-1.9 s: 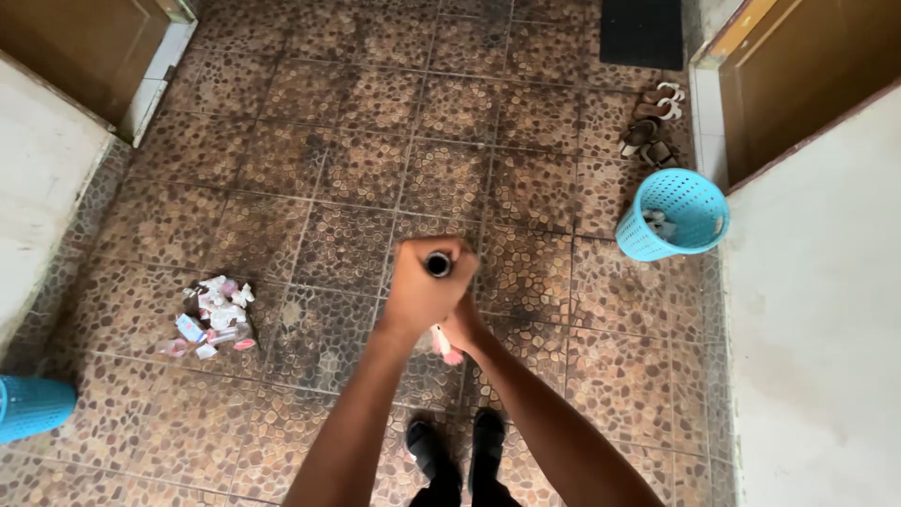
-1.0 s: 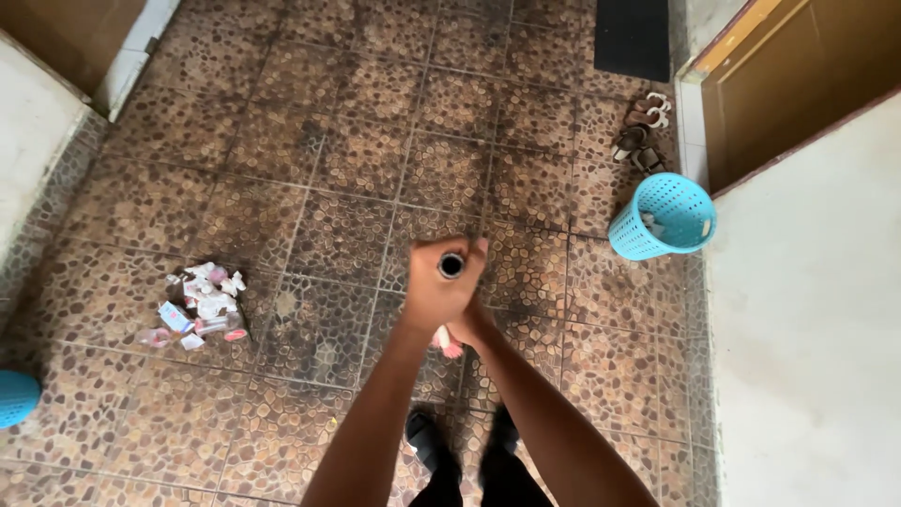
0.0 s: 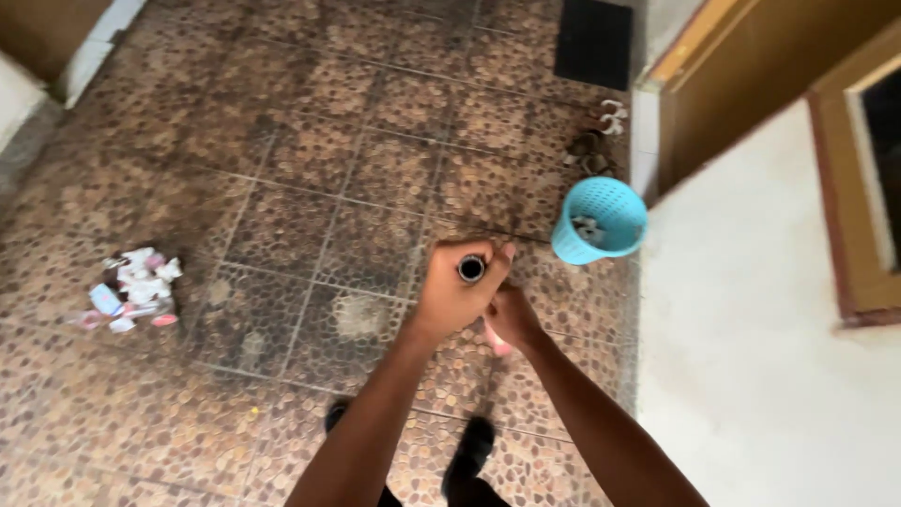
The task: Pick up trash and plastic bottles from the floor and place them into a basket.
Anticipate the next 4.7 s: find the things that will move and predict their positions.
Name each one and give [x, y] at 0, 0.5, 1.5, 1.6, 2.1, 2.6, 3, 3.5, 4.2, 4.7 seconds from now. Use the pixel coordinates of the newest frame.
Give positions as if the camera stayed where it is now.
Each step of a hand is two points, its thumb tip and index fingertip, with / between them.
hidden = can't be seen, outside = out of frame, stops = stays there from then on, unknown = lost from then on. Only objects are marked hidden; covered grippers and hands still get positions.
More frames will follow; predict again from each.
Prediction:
broom with pink bristles: [489, 307] [602, 322] [551, 302] [559, 305] [642, 341] [606, 331] [591, 320] [589, 319] [554, 337] [521, 348]
left hand: [508, 251]/[481, 275] [617, 301]/[602, 320] [598, 243]/[581, 260] [596, 251]/[585, 274] [684, 305]/[680, 315] [691, 269]/[685, 286] [679, 257]/[663, 274] [666, 256]/[664, 274] [617, 276]/[597, 297] [560, 294]/[547, 315]
right hand: [483, 300]/[482, 297] [585, 321]/[583, 311] [532, 296]/[526, 286] [539, 302]/[537, 299] [621, 333]/[623, 322] [585, 325]/[584, 317] [565, 311]/[563, 305] [563, 314]/[561, 309] [535, 327]/[539, 320] [504, 332]/[514, 327]

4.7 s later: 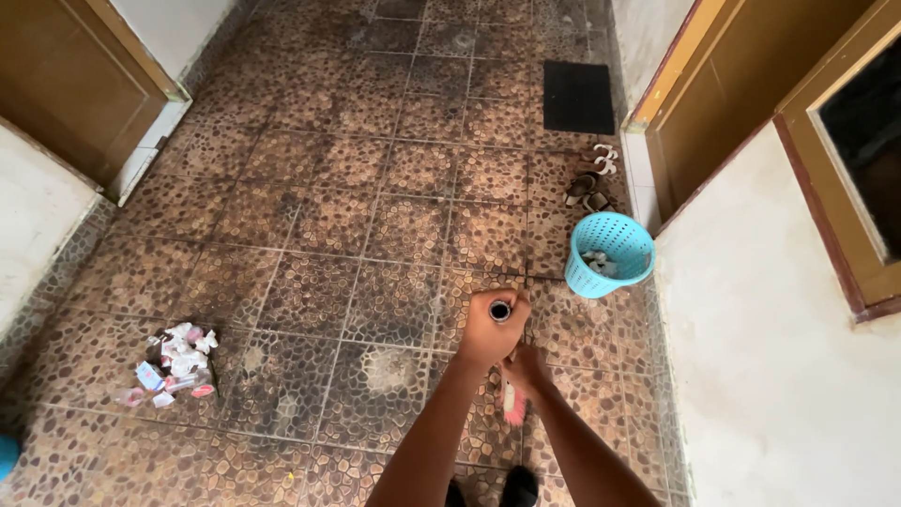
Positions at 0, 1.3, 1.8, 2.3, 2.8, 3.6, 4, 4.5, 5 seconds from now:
broom with pink bristles: [507, 362] [623, 406] [604, 408] [557, 388] [649, 410] [586, 428] [543, 395] [585, 393] [618, 413]
left hand: [526, 298]/[517, 319] [692, 350]/[660, 374] [668, 353]/[665, 368] [636, 312]/[632, 327] [690, 376]/[685, 393] [650, 367]/[637, 391] [631, 338]/[628, 334] [610, 347]/[605, 352] [643, 357]/[630, 390]
right hand: [496, 354]/[506, 349] [595, 395]/[601, 375] [570, 378]/[576, 357] [523, 366]/[522, 354] [625, 400]/[625, 391] [566, 405]/[567, 394] [516, 375]/[514, 360] [562, 381]/[575, 385] [593, 404]/[600, 402]

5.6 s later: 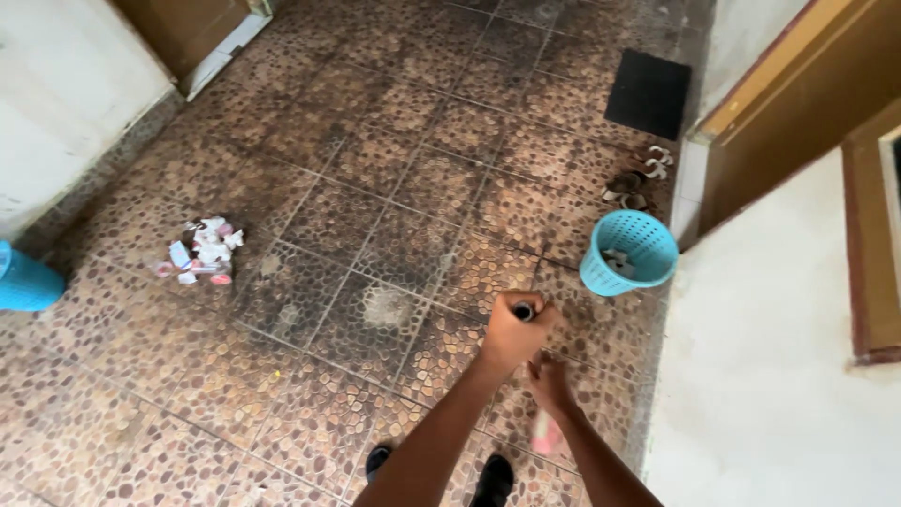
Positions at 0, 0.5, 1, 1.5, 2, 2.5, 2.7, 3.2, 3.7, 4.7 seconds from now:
broom with pink bristles: [536, 362] [472, 346] [537, 353] [607, 374] [484, 339] [404, 329] [382, 323] [383, 305] [432, 302] [435, 289]
left hand: [556, 309]/[540, 329] [547, 313]/[546, 322] [588, 286]/[573, 304] [635, 335]/[622, 358] [525, 277]/[505, 287] [424, 254]/[417, 280] [393, 241]/[380, 269] [410, 238]/[401, 263] [475, 230]/[458, 255] [430, 213]/[416, 227]
right hand: [525, 360]/[532, 363] [474, 342]/[476, 335] [533, 351]/[532, 340] [600, 368]/[602, 356] [480, 333]/[483, 332] [404, 316]/[414, 297] [394, 322]/[417, 291] [387, 309]/[393, 289] [438, 318]/[445, 301] [444, 295]/[452, 303]

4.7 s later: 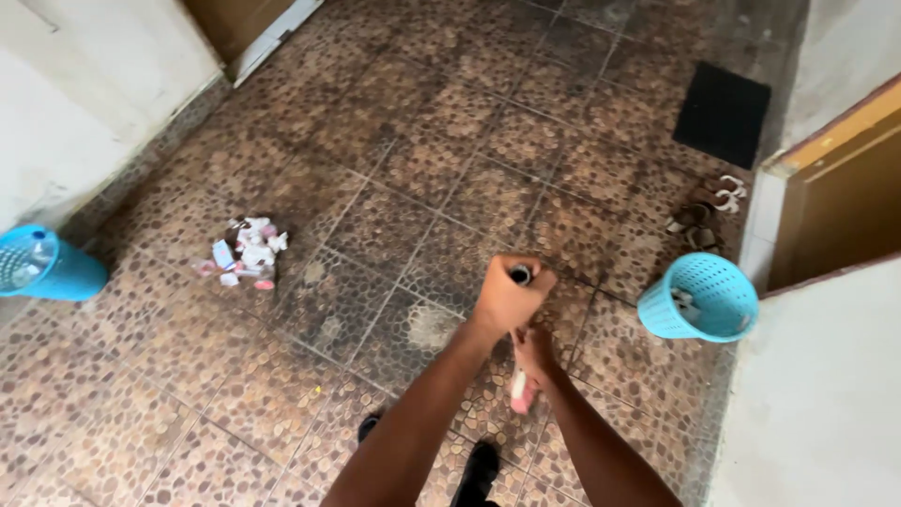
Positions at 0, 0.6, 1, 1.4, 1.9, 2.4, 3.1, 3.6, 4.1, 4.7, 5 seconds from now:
broom with pink bristles: [518, 335] [438, 315] [426, 325] [391, 334] [355, 308] [428, 276] [425, 248] [350, 236] [360, 219] [301, 217] [295, 215]
left hand: [550, 274]/[531, 288] [469, 247]/[463, 266] [431, 254]/[416, 274] [410, 263]/[391, 283] [381, 251]/[380, 265] [422, 206]/[421, 223] [423, 165]/[408, 194] [354, 141]/[352, 159] [336, 138]/[327, 157] [299, 128]/[301, 143] [292, 115]/[292, 141]
right hand: [510, 328]/[517, 337] [432, 308]/[434, 303] [434, 319]/[442, 330] [410, 325]/[413, 319] [375, 309]/[381, 290] [448, 279]/[447, 280] [432, 259]/[436, 263] [368, 247]/[371, 246] [375, 232]/[377, 214] [297, 225]/[307, 219] [311, 226]/[311, 223]

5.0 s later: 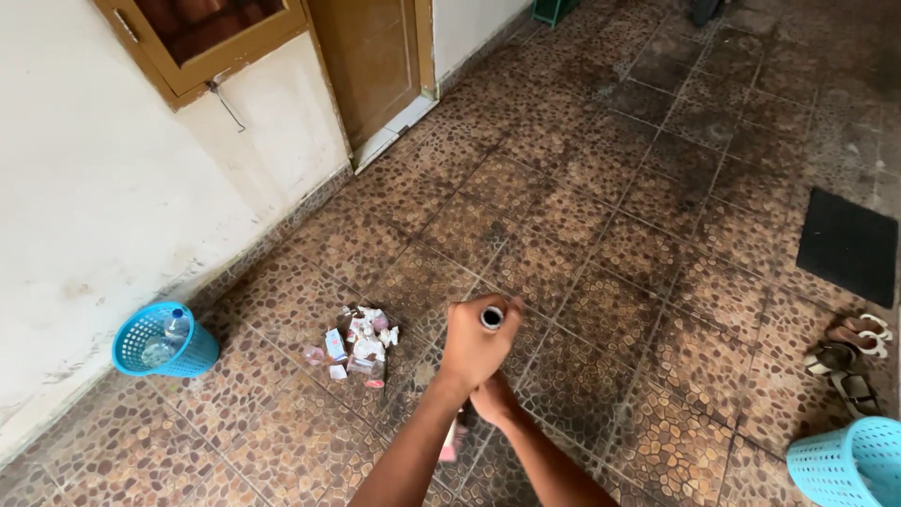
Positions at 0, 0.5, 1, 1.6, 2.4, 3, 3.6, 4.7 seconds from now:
broom with pink bristles: [472, 383] [504, 390] [425, 384] [487, 360] [509, 319] [509, 295] [492, 305] [422, 314]
left hand: [515, 305]/[512, 332] [497, 335]/[496, 362] [492, 340]/[493, 344] [488, 287]/[490, 308] [535, 227]/[540, 244] [554, 223]/[542, 248] [540, 236]/[527, 257] [436, 236]/[418, 260]
right hand: [461, 373]/[459, 367] [503, 383]/[506, 383] [424, 378]/[432, 380] [486, 357]/[487, 345] [486, 315]/[492, 311] [481, 303]/[483, 285] [468, 313]/[473, 301] [426, 315]/[428, 313]

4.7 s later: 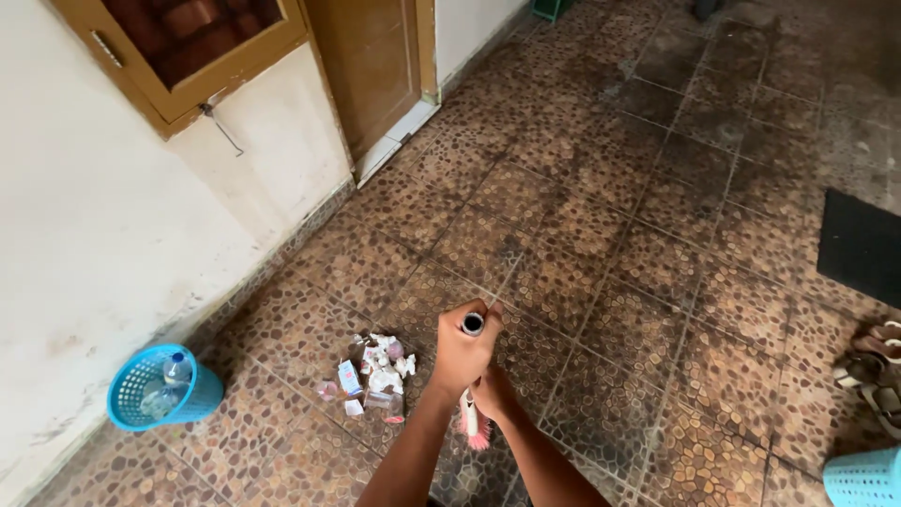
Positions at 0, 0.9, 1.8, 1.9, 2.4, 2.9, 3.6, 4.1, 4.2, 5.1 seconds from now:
broom with pink bristles: [473, 383] [492, 386] [590, 381] [572, 380] [524, 371] [524, 372] [421, 397] [439, 390] [447, 395] [425, 413]
left hand: [499, 309]/[478, 338] [522, 306]/[508, 334] [605, 318]/[614, 344] [588, 312]/[590, 339] [587, 303]/[581, 329] [532, 308]/[528, 335] [449, 317]/[434, 334] [417, 334]/[409, 358] [433, 347]/[416, 374] [430, 345]/[416, 366]
right hand: [467, 371]/[468, 367] [478, 375]/[481, 365] [578, 379]/[569, 372] [554, 377]/[552, 375] [491, 379]/[494, 372] [513, 366]/[516, 375] [422, 383]/[422, 372] [446, 392]/[456, 392] [453, 395]/[455, 381] [433, 404]/[442, 396]

